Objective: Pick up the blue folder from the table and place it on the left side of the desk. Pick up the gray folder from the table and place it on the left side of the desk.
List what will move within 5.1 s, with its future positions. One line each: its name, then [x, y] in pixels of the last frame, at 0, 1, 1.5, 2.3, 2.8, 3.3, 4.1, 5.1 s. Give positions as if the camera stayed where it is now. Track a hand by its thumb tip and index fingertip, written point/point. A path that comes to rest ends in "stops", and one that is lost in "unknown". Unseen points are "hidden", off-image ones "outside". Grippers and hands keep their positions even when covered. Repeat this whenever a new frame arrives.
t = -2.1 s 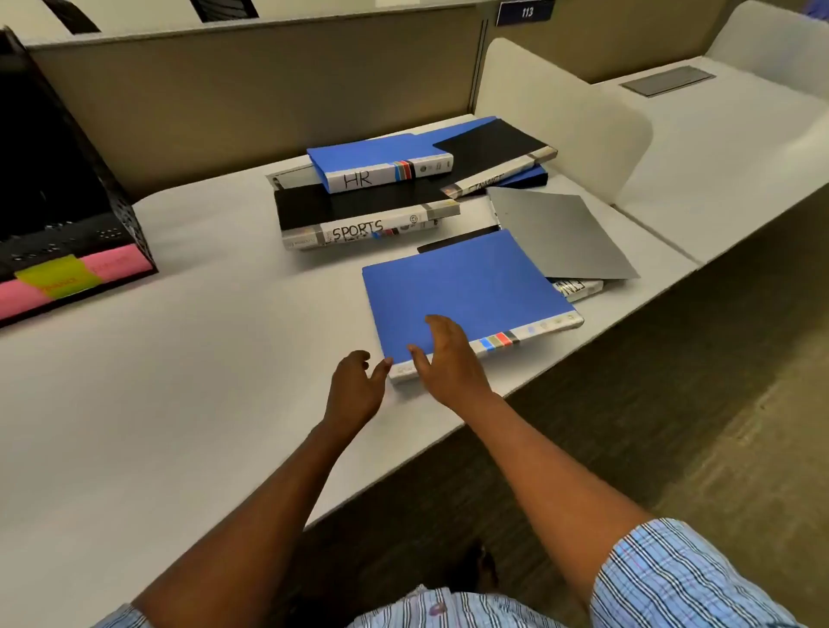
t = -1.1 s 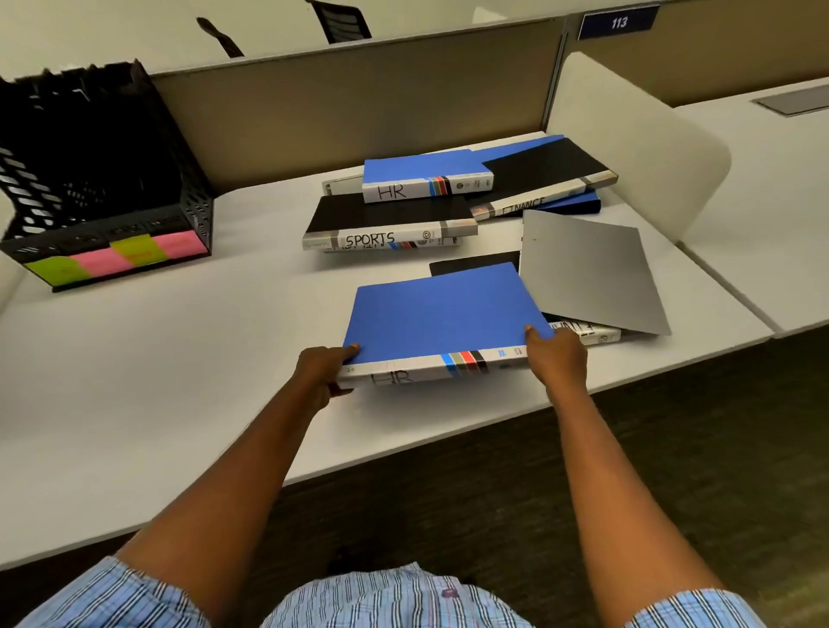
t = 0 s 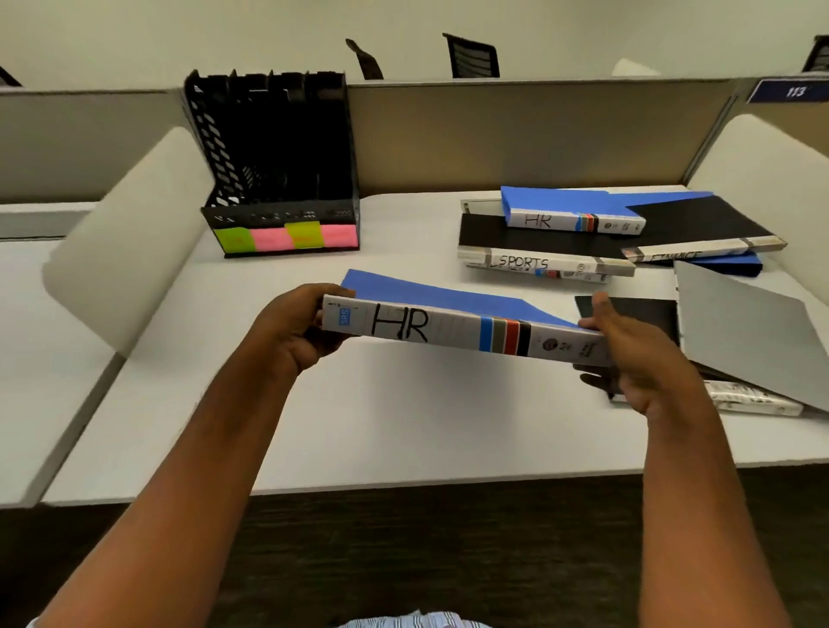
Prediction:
blue HR folder: [456, 315] [246, 299] [235, 342] [207, 380] [206, 383] [203, 379] [203, 379] hidden
left hand: [343, 295]/[335, 301] [236, 297]/[224, 283] [141, 330]/[168, 333] [124, 371]/[131, 368] [139, 377]/[111, 354] [237, 394]/[233, 367] [463, 415]/[444, 388] [651, 340]/[641, 354]
right hand: [590, 292]/[566, 326] [276, 343]/[294, 357] [326, 336]/[339, 366] [253, 400]/[272, 401] [254, 402]/[280, 394] [273, 419]/[306, 401] [471, 434]/[494, 411] [683, 368]/[708, 365]

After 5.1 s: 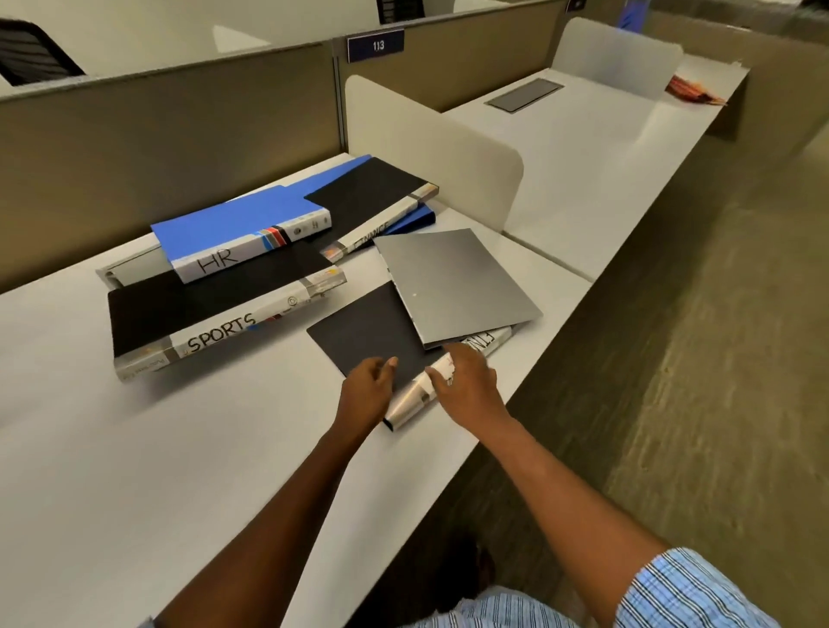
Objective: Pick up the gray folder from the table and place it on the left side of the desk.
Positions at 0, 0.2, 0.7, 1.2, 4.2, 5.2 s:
gray SPORTS folder: [455, 282] [455, 282] [450, 286] [451, 287] [352, 322] [112, 626]
left hand: [391, 358]/[392, 371] [407, 334]/[407, 350] [420, 299]/[415, 320] [421, 306]/[417, 318] [335, 342]/[283, 309] outside
right hand: [429, 367]/[444, 347] [472, 319]/[491, 307] [500, 274]/[514, 273] [500, 269]/[510, 270] [397, 269]/[378, 278] [168, 538]/[192, 493]

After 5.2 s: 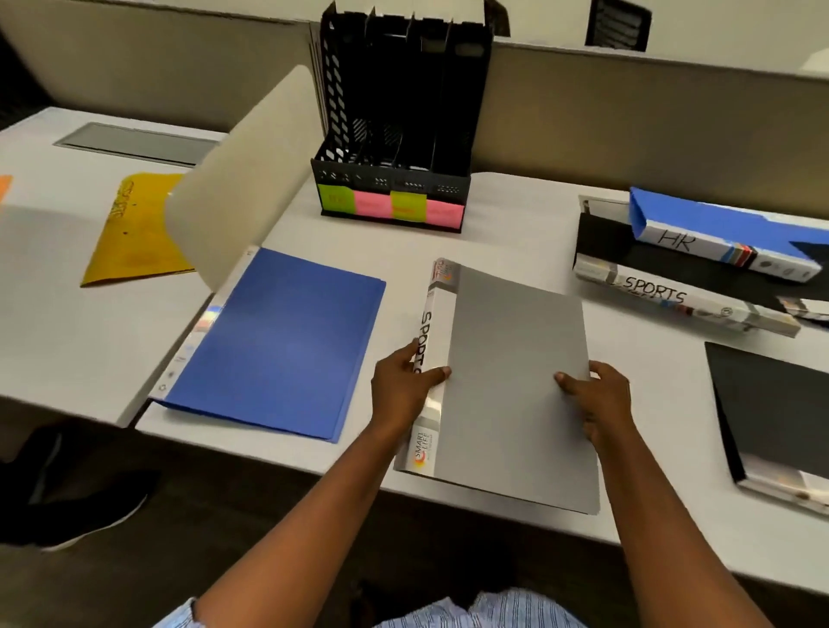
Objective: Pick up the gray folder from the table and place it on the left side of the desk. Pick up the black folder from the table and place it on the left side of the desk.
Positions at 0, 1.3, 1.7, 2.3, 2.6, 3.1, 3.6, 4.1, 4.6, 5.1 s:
gray SPORTS folder: [503, 382] [444, 371] stops
black FINANCE folder: [781, 421] [781, 421] [781, 421] [781, 421] [781, 421] [781, 421] outside outside outside outside
left hand: [447, 371]/[423, 342] [391, 362]/[374, 351] [416, 346]/[416, 334] [530, 361]/[537, 368] [627, 386]/[625, 395] [736, 426]/[718, 437] [766, 440]/[725, 445] [793, 454]/[769, 457] outside outside
right hand: [553, 373]/[572, 364] [494, 364]/[513, 364] [481, 361]/[502, 351] [542, 407]/[560, 390] [631, 424]/[648, 408] [789, 446]/[802, 433] outside outside outside outside

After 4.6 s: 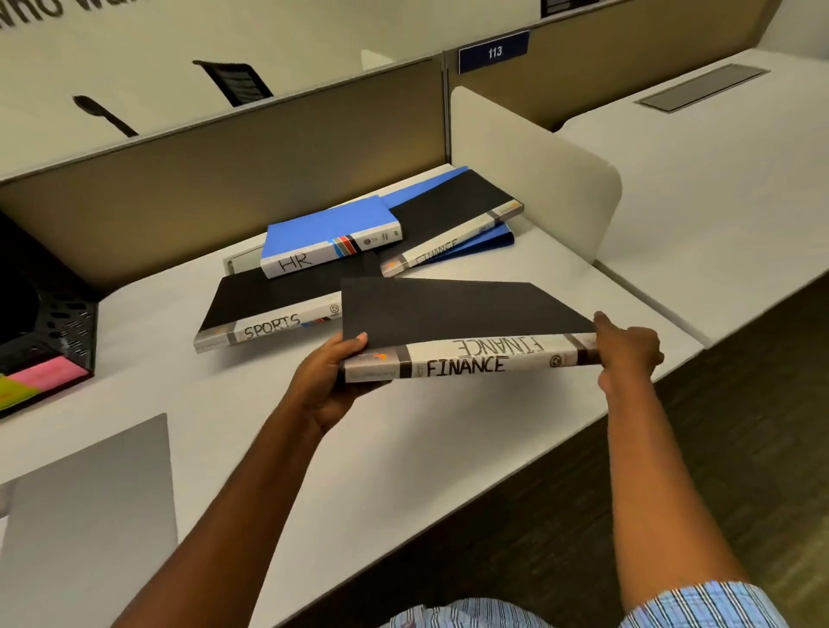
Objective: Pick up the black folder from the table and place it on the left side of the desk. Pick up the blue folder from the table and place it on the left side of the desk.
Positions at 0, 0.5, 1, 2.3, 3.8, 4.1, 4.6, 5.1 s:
black FINANCE folder: [460, 324] [430, 302] [396, 301] [307, 448] [298, 468] [286, 461] stops
left hand: [365, 337]/[372, 328] [298, 275]/[311, 276] [377, 313]/[344, 284] [201, 524]/[182, 483] [218, 465]/[205, 432] [257, 415]/[244, 392] [313, 286]/[307, 284] [301, 245]/[310, 256]
right hand: [596, 316]/[620, 331] [580, 330]/[569, 330] [508, 346]/[495, 334] [349, 431]/[364, 414] [327, 440]/[353, 415] [343, 388]/[361, 371] [394, 238]/[408, 238] [383, 217]/[395, 231]

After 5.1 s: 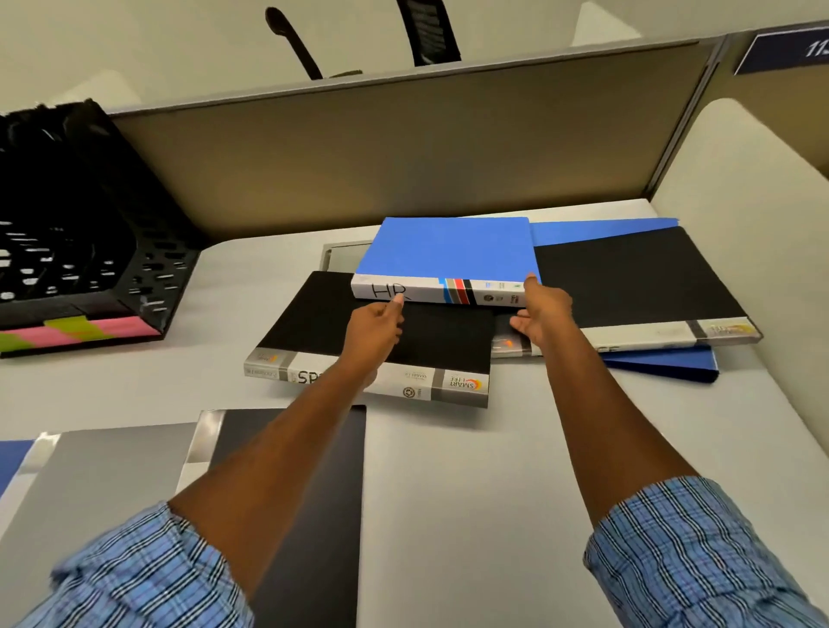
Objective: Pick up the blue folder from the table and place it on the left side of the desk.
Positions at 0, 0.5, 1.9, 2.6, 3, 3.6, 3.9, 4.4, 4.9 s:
blue HR folder: [448, 256] [442, 251] [233, 375] [67, 496] outside outside outside outside outside
left hand: [398, 297]/[404, 312] [399, 301]/[402, 315] [105, 501]/[119, 444] outside outside outside outside outside outside
right hand: [524, 276]/[532, 294] [512, 263]/[524, 278] [305, 434]/[318, 431] [145, 525]/[207, 522] [23, 480]/[71, 510] outside outside outside outside

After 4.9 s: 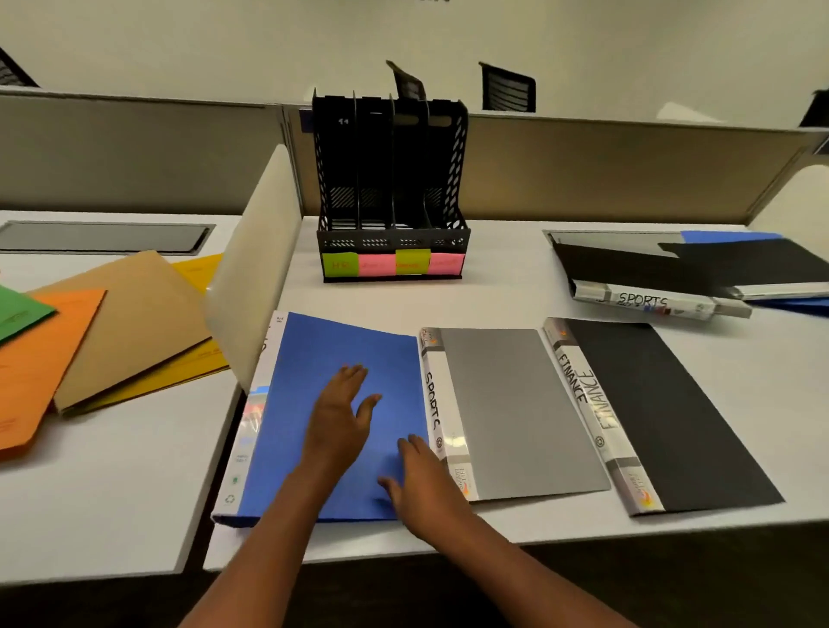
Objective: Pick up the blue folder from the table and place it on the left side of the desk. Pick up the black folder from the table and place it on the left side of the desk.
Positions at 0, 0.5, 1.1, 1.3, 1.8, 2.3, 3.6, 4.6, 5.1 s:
black SPORTS folder: [644, 276] [644, 276] [644, 276] [644, 276] [644, 276] [644, 276] [658, 288] [568, 361] [525, 380]
left hand: [373, 400]/[364, 374] [490, 398]/[480, 384] [667, 406]/[648, 407] [686, 416]/[674, 423] [688, 381]/[679, 382] [658, 326]/[666, 344] [736, 289]/[720, 288] [560, 365]/[554, 356] [493, 383]/[494, 375]
right hand: [378, 472]/[397, 436] [485, 450]/[496, 415] [666, 447]/[666, 412] [674, 442]/[670, 416] [689, 406]/[695, 388] [735, 333]/[727, 348] [788, 306]/[781, 305] [690, 387]/[683, 392] [637, 423]/[634, 401]

